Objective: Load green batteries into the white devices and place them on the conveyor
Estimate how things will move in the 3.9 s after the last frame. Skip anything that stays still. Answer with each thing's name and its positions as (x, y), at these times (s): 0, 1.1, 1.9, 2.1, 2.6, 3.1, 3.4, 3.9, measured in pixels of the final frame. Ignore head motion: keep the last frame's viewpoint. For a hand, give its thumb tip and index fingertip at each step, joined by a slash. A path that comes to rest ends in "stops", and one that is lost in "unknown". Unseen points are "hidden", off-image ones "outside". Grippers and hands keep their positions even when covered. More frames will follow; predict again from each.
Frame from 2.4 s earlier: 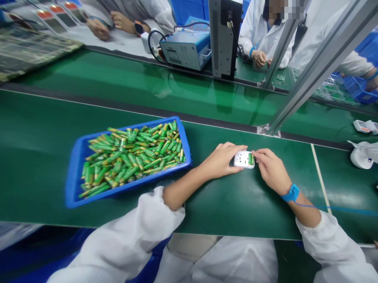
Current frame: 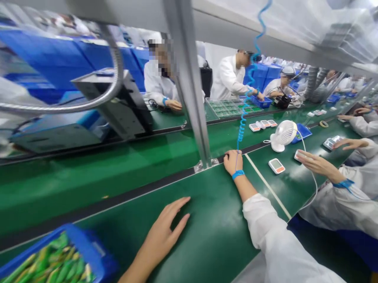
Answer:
white device with orange stripe: (260, 125) hidden (246, 125) (243, 128) (237, 130) (229, 132) stops
left hand: (186, 214)/(190, 199) (183, 216)/(188, 204) (184, 215)/(191, 204) (184, 213)/(191, 203) (185, 213)/(192, 203) (185, 213)/(192, 204) (185, 211)/(192, 202) (178, 204)/(176, 184)

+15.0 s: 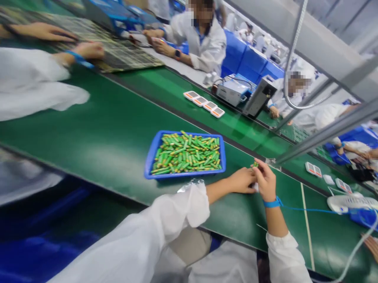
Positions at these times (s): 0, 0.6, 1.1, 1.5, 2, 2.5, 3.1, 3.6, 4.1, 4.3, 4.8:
white device with orange stripe: (255, 186) (261, 181) (260, 180) (260, 181) (260, 181) (263, 186) (262, 184) (262, 184) (261, 184) (259, 184) (263, 186)
green batteries: (255, 165) (265, 182) (263, 182) (262, 183) (261, 181) (265, 186) (263, 185) (263, 185) (263, 185) (262, 186) (265, 189)
right hand: (254, 169)/(253, 162) (266, 184)/(263, 182) (266, 189)/(260, 184) (267, 190)/(259, 182) (265, 188)/(261, 178) (268, 186)/(266, 183) (270, 183)/(269, 180) (271, 185)/(269, 183) (266, 184)/(263, 183) (269, 192)/(261, 180) (266, 187)/(267, 176)

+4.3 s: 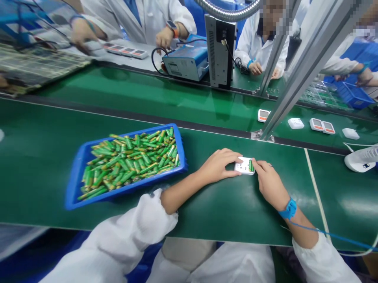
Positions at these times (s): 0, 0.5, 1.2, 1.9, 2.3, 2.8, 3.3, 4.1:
white device with orange stripe: (245, 166) (247, 168) (312, 168) (331, 181) stops
white device: (295, 123) (295, 123) (295, 123) (295, 123) (310, 119) (318, 117) (314, 123) (147, 226)
white device: (351, 134) (351, 134) (351, 134) (351, 134) (351, 134) (316, 123) (316, 129) (240, 177)
left hand: (240, 174)/(242, 164) (242, 175)/(248, 165) (242, 175)/(253, 163) (240, 177)/(252, 169) (236, 169)/(243, 169) (236, 167)/(241, 169) (240, 166)/(246, 167) (235, 168)/(242, 154)
right hand: (261, 171)/(249, 160) (253, 167)/(254, 154) (312, 179)/(311, 167) (281, 125)/(283, 123) unknown

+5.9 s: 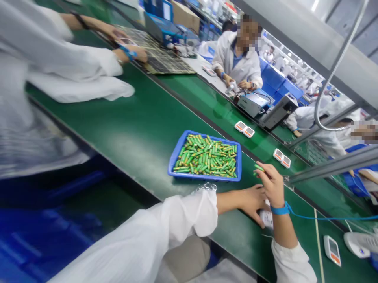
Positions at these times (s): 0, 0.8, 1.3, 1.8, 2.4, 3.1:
green batteries: (259, 168) (275, 201) stops
left hand: (265, 221)/(271, 211) (267, 204)/(268, 196) (267, 204)/(268, 196) (268, 205)/(268, 197) (265, 207)/(267, 196) (263, 209)/(266, 197)
right hand: (259, 169)/(255, 163) (278, 207)/(272, 196) (279, 209)/(271, 201) (279, 211)/(272, 201) (277, 209)/(275, 195) (278, 199)/(273, 195)

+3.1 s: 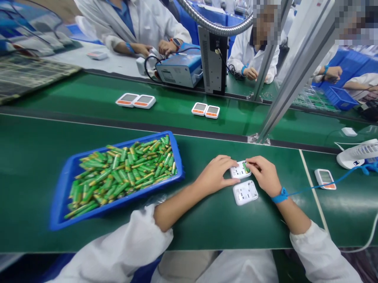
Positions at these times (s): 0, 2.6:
right hand: (249, 165)/(244, 163) (199, 183)/(204, 178)

